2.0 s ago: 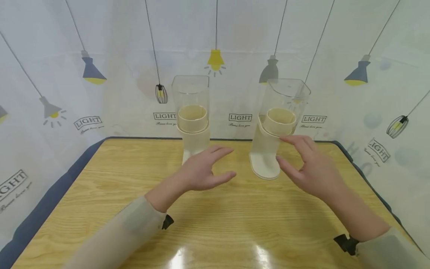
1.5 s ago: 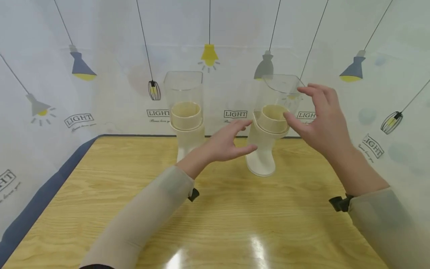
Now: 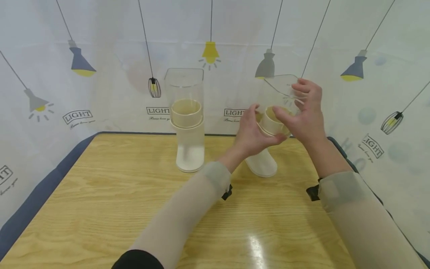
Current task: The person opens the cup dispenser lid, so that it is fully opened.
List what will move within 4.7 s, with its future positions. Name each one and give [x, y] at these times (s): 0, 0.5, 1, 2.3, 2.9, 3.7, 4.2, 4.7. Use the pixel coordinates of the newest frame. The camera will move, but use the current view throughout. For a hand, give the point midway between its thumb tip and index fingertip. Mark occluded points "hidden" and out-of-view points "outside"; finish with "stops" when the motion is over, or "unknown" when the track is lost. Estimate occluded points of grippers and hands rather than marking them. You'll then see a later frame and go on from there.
clear plastic dispenser lid: [280, 104] [280, 104] [281, 103] [283, 102] [281, 102] [283, 102] [289, 100] [329, 94]
right hand: [281, 99] [280, 98] [282, 92] [282, 91] [281, 90] [283, 90] [291, 89] [331, 83]

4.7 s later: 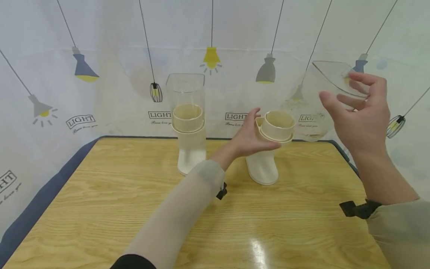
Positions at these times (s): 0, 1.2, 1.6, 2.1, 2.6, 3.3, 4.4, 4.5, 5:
clear plastic dispenser lid: [329, 99] [331, 155] [327, 158] [319, 151] [314, 147] stops
left hand: [268, 126] [267, 127] [266, 126] [267, 125] [266, 125] [266, 126] [251, 138] [246, 144] [216, 164]
right hand: [331, 87] [336, 138] [331, 140] [323, 138] [318, 136] [317, 137] [328, 133] [321, 139] [272, 166]

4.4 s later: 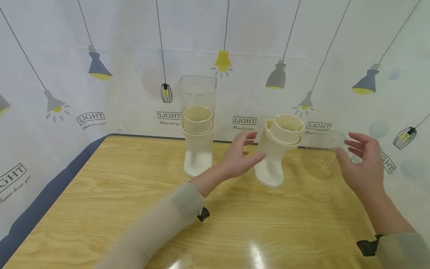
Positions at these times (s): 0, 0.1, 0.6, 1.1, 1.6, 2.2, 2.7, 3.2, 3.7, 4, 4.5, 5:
left hand: [259, 142] [254, 148] [225, 166] [198, 159] [185, 124] [194, 111] [198, 120] [199, 125] stops
right hand: [338, 141] [330, 147] [281, 171] [249, 159] [223, 114] [204, 105] [207, 105] [209, 107] [206, 105] [206, 104] stops

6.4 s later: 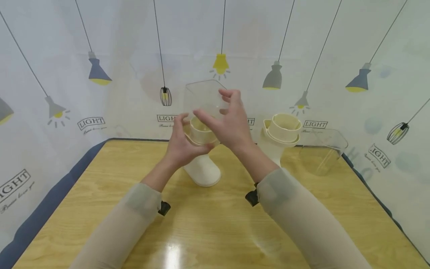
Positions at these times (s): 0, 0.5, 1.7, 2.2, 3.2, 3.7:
clear plastic dispenser lid: [206, 109] [223, 98] [279, 135] [292, 160] [338, 176] [343, 177]
right hand: [211, 102] [232, 98] [278, 132] [296, 156] [346, 166] [350, 166]

